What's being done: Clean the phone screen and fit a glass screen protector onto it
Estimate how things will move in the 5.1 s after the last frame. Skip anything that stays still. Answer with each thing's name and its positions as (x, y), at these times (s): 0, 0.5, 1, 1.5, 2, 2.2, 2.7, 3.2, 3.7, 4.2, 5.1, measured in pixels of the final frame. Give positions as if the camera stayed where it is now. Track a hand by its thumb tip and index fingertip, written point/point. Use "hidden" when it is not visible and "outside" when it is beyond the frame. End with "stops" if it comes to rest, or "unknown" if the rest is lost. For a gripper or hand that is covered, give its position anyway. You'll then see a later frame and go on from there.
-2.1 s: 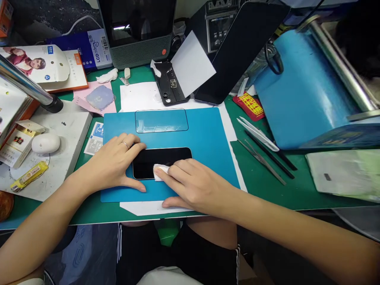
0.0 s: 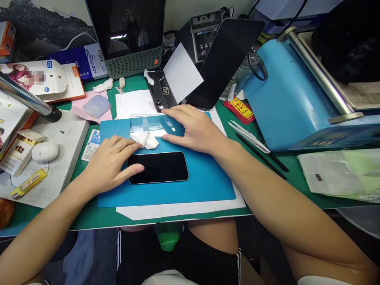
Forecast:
black-rimmed glass screen protector: (156, 125) (136, 156) (145, 167) (157, 168) (167, 166) (164, 168) (161, 167) stops
left hand: (143, 166)/(143, 147) (151, 190)/(135, 123) (155, 186)/(146, 139) (160, 186)/(159, 151) (158, 199)/(153, 147) (148, 190)/(141, 152) (142, 183)/(139, 158) (141, 178)/(139, 156) (141, 179)/(140, 155) (142, 179)/(141, 156) (137, 177)/(139, 156)
right hand: (163, 135)/(158, 112) (156, 174)/(153, 132) (181, 206)/(174, 124) (179, 196)/(170, 149) (178, 179)/(173, 156) (177, 179)/(169, 156) (174, 178)/(165, 153) (179, 179)/(166, 149) (180, 180)/(166, 151) (181, 184)/(166, 144) (180, 182)/(167, 148)

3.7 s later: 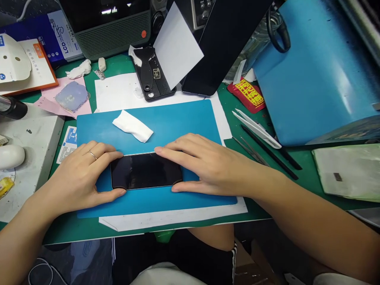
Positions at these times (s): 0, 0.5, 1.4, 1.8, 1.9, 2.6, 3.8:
right hand: (171, 185)/(153, 153) (172, 190)/(153, 144) (171, 188)/(154, 148) (171, 184)/(155, 148) (171, 182)/(155, 148) (170, 180)/(154, 150) (177, 183)/(167, 143)

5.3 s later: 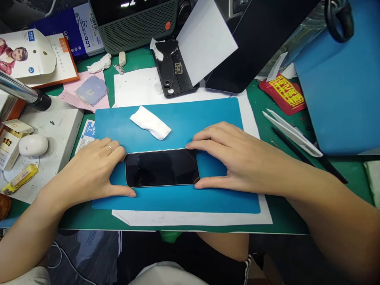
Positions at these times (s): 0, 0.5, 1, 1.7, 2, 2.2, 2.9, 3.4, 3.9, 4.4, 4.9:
white cleaning wipe: (151, 123) (151, 123) (151, 123) (151, 123) (151, 123) (151, 123) (151, 123) (142, 118) (138, 173) (140, 165) (150, 156)
left hand: (139, 196)/(119, 167) (128, 171)/(119, 169) (124, 170)/(118, 168) (126, 172)/(118, 169) (128, 177)/(117, 168) (127, 179)/(117, 168) (139, 188)/(116, 168) stops
right hand: (193, 182)/(185, 149) (195, 184)/(186, 150) (193, 182)/(185, 149) (190, 182)/(184, 149) (191, 183)/(186, 149) (190, 196)/(180, 158) (190, 189)/(182, 174) (149, 128)/(144, 125) (142, 195)/(142, 186) (133, 208)/(139, 176) (157, 168)/(150, 169)

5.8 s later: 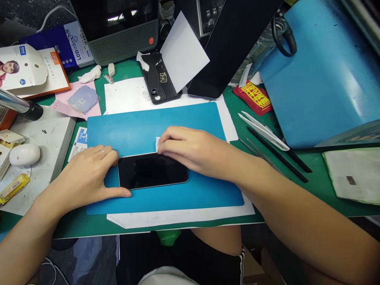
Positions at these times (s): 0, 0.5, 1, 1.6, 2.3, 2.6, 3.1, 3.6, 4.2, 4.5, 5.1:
white cleaning wipe: (160, 146) (162, 131) (155, 154) (166, 148) (176, 154) (174, 161) (175, 155) (173, 158) (176, 157) stops
right hand: (163, 151)/(158, 157) (170, 136)/(155, 139) (162, 160)/(153, 166) (170, 148)/(161, 154) (169, 145)/(166, 152) (165, 153)/(165, 160) (165, 148)/(166, 155) (166, 150)/(168, 155) (165, 149)/(170, 153) (168, 150)/(176, 155) (167, 150)/(175, 154)

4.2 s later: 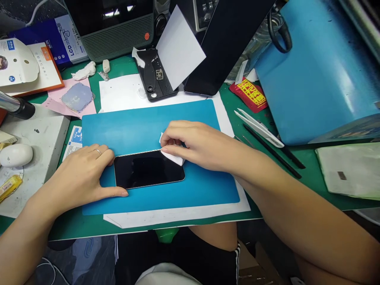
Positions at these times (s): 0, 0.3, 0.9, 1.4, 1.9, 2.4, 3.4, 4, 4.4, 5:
right hand: (162, 147)/(167, 152) (164, 148)/(172, 153) (163, 149)/(171, 153) (162, 147)/(172, 152) (164, 145)/(173, 152) (162, 148)/(171, 155) (166, 150)/(174, 155) (164, 156)/(173, 156) (162, 154)/(173, 155) (162, 161)/(170, 156)

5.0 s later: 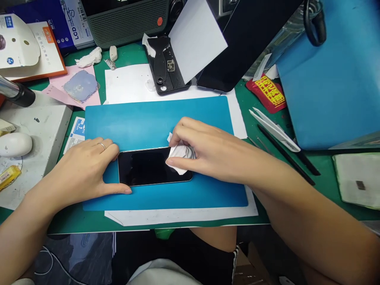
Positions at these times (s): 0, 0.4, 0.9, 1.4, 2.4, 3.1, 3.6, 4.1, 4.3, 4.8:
white cleaning wipe: (180, 154) (180, 153) (186, 154) (181, 155) (189, 129) (182, 149) (188, 150) (191, 172) (203, 176) (192, 176)
left hand: (134, 191)/(108, 167) (134, 189)/(109, 167) (133, 189)/(108, 166) (133, 189)/(108, 166) (132, 188)/(106, 166) (129, 177)/(108, 163) (132, 186)/(109, 163) (131, 184)/(108, 163) (131, 183)/(108, 163) (130, 181)/(109, 162)
right hand: (168, 158)/(177, 153) (170, 154)/(177, 152) (175, 144)/(183, 152) (172, 143)/(183, 151) (188, 112)/(183, 122) (181, 149)/(194, 156) (191, 144)/(192, 150) (192, 173)/(202, 186) (205, 173)/(212, 185) (195, 176)/(199, 188)

